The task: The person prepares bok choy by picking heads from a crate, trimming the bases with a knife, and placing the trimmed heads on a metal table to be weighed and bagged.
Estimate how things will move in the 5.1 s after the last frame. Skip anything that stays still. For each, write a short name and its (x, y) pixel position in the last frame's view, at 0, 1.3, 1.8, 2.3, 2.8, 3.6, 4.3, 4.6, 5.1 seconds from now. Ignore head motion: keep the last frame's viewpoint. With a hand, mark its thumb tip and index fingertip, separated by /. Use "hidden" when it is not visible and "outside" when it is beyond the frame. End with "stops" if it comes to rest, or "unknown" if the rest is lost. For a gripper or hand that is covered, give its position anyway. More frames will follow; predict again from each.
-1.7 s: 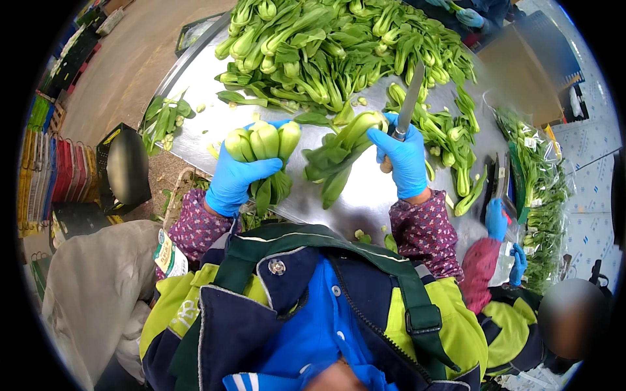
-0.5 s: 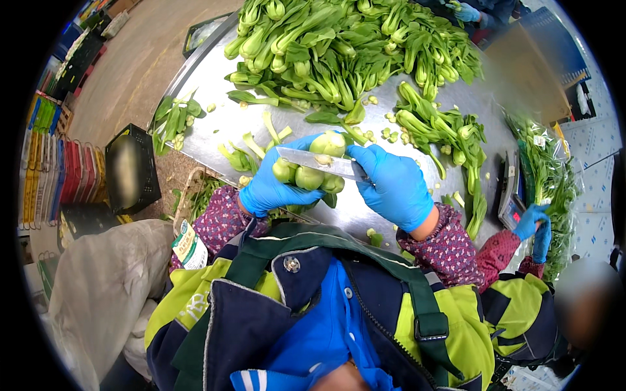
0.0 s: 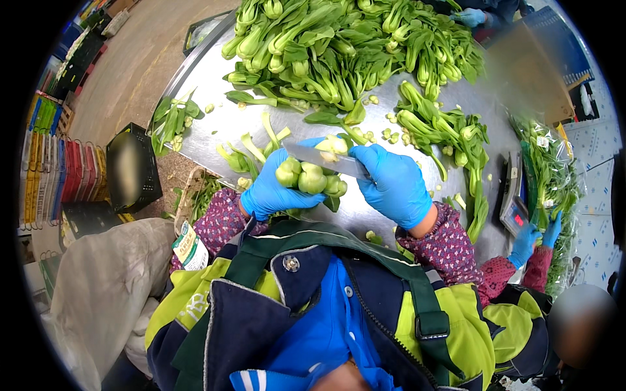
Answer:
knife with wooden handle: (337, 163) (341, 127) (413, 158) (445, 221) (441, 207) (352, 105) (343, 151) (359, 124) (349, 97)
bunch of bok choy: (311, 176) (308, 162) (349, 156) (475, 181) (467, 164) stops
bok choy head: (333, 149) (331, 141) (380, 150) hidden hidden hidden hidden hidden hidden
bunch of bok choy: hidden hidden hidden hidden hidden hidden (310, 149) (303, 151) (291, 153)
left hand: (321, 199)/(331, 155) (319, 177)/(327, 148) (362, 174)/(383, 137) (462, 177)/(495, 177) (434, 185)/(447, 179) (308, 147)/(316, 122) (318, 163)/(309, 134) (313, 153)/(309, 122) (289, 132)/(287, 119)
right hand: (361, 170)/(356, 156) (341, 153)/(357, 139) (391, 185)/(394, 169) (431, 224)/(428, 217) (423, 208)/(417, 202) (335, 126)/(339, 122) (357, 154)/(355, 142) (338, 145)/(336, 132) (344, 103)/(355, 99)

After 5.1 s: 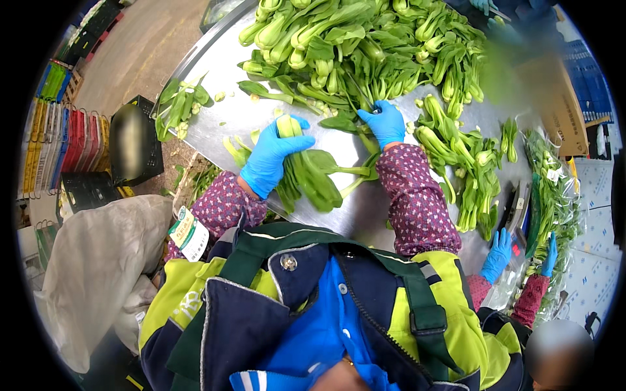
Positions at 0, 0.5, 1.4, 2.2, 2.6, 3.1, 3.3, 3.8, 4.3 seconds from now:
knife with wooden handle: (370, 104) (392, 141) (383, 133) (393, 72) (403, 103) (417, 159) (370, 156) (403, 146) (439, 134)
bunch of bok choy: (303, 161) (337, 153) (327, 163) (310, 149) (305, 154) (333, 167) (328, 172) (325, 177) (307, 141)
large bok choy head: hidden hidden hidden (368, 50) (383, 53) (366, 137) (360, 137) (354, 149) (362, 164)
left hand: (304, 139)/(303, 123) (348, 164)/(355, 124) (334, 171)/(342, 129) (310, 137)/(313, 116) (312, 146)/(307, 118) (351, 185)/(358, 157) (344, 189)/(350, 160) (339, 199)/(349, 172) (318, 151)/(323, 129)
right hand: (364, 110)/(376, 107) (365, 155)/(376, 128) (351, 158)/(358, 143) (375, 86)/(380, 79) (387, 67)/(401, 57) (392, 152)/(397, 135) (386, 173)/(386, 144) (388, 167)/(389, 147) (413, 147)/(416, 135)

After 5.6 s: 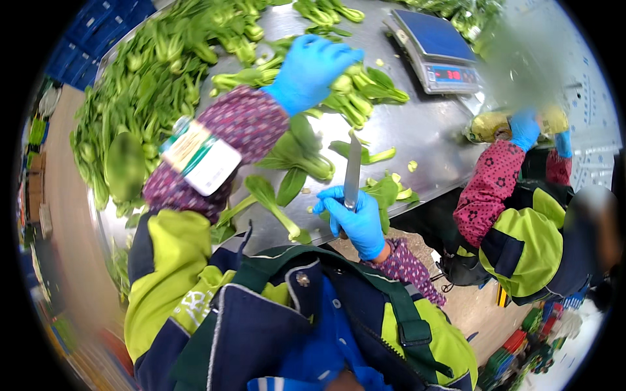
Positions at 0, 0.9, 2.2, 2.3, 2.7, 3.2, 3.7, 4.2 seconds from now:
knife with wooden handle: (352, 181) (331, 156) (252, 187) (262, 181) (251, 175) (251, 176) hidden hidden
large bok choy head: (298, 154) (294, 144) (231, 201) (229, 200) (229, 192) (245, 212) (361, 76) hidden
loose bok choy leaves: (383, 194) (383, 194) (383, 194) (383, 194) (383, 194) (383, 194) (383, 194) (295, 228)
left hand: (337, 75)/(361, 55) (168, 154)/(184, 144) (242, 206)/(227, 181) (240, 206)/(226, 181) (230, 199)/(218, 171) (239, 220)/(235, 200) (258, 208)/(256, 182) (272, 208)/(278, 181)
right hand: (327, 202)/(321, 196) (326, 162)/(328, 141) (273, 190)/(250, 165) (281, 183)/(261, 160) (237, 191)/(231, 166) (241, 205)/(243, 198) (369, 102)/(380, 91) (318, 191)/(325, 173)

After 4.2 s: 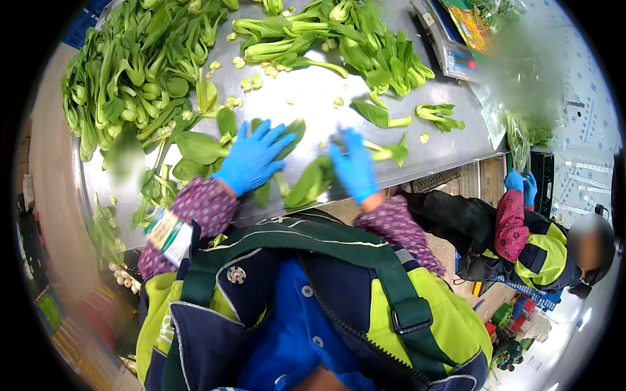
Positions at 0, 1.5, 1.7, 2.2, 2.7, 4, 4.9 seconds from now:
knife with wooden handle: hidden hidden (284, 10) (239, 34) (205, 135) (223, 89) hidden
loose bok choy leaves: (315, 179) (219, 198) (219, 198) (219, 198) hidden hidden hidden
small heap of bok choy: (280, 41) (231, 130) (224, 137) stops
bunch of bok choy: hidden (293, 9) (290, 15) (175, 93) (148, 180) (194, 153) (161, 161)
left hand: (281, 163)/(292, 134) (188, 174)/(189, 172) (183, 178)/(182, 175) (181, 151)/(166, 133) (188, 166)/(181, 142) (136, 150)/(107, 132) (194, 156)/(189, 141)
right hand: (333, 149)/(341, 132) (224, 93)/(220, 75) (291, 22)/(283, 9) (221, 77)/(215, 62) (229, 129)/(207, 114) (215, 142)/(214, 124) outside

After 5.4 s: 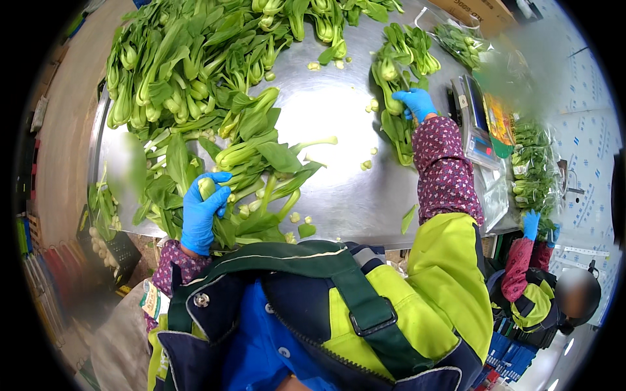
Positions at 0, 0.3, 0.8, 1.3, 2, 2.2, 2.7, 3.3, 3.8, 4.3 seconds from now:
knife with wooden handle: hidden hidden hidden (321, 58) (409, 119) (429, 118) (263, 180) (258, 148) (282, 124) hidden
bunch of bok choy: (207, 191) (215, 187) (216, 183) (213, 181) (217, 183) (223, 181) (209, 209) (204, 224) (176, 227) (142, 249)
bok choy head: (390, 78) (390, 83) (362, 79) (334, 67) (218, 174) (231, 167) (241, 173) (224, 193) (226, 215) (147, 209)
left hand: (229, 189)/(226, 176) (234, 187)/(232, 175) (234, 187)/(233, 175) (232, 185)/(225, 164) (215, 178)/(219, 152) (235, 186)/(239, 162) (252, 199)/(235, 172) (242, 199)/(222, 169) (213, 197)/(193, 150) (164, 207)/(162, 180)
right hand: (393, 94)/(398, 98) (394, 99)/(400, 103) (365, 101)/(377, 95) (334, 73)/(333, 64) (395, 122)/(393, 120) (407, 124)/(407, 122) (286, 189)/(276, 170) (247, 190)/(247, 162) (253, 169)/(253, 146) (246, 139)/(242, 124)

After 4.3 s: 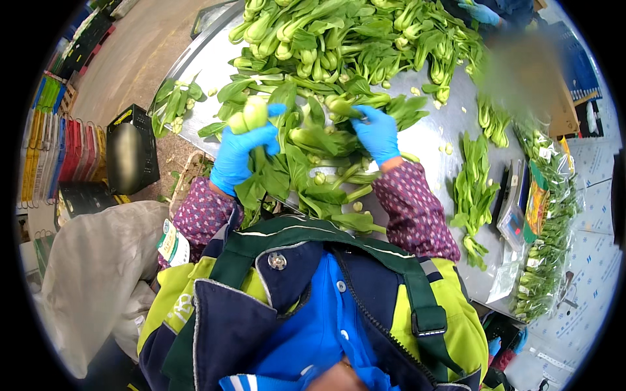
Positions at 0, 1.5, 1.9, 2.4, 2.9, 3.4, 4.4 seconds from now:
knife with wooden handle: hidden (384, 118) (332, 132) (373, 104) (351, 160) (332, 146) (391, 105)
bunch of bok choy: (256, 142) (257, 146) (238, 138) (248, 142) (291, 142) (294, 155) (350, 140)
bok choy head: (344, 108) (300, 144) (252, 127) hidden hidden hidden hidden
bok choy head: hidden hidden hidden (341, 118) (313, 124) (320, 142) (375, 120)
left hand: (273, 128)/(280, 106) (264, 133)/(269, 117) (218, 114)/(232, 89) (244, 121)/(256, 98) (308, 147)/(303, 114) (306, 173)/(310, 124) (364, 136)/(361, 91)
right hand: (353, 122)/(355, 108) (366, 134)/(367, 129) (332, 143)/(334, 133) (357, 122)/(358, 122) (335, 158)/(337, 143) (356, 152)/(347, 129) (366, 123)/(380, 113)

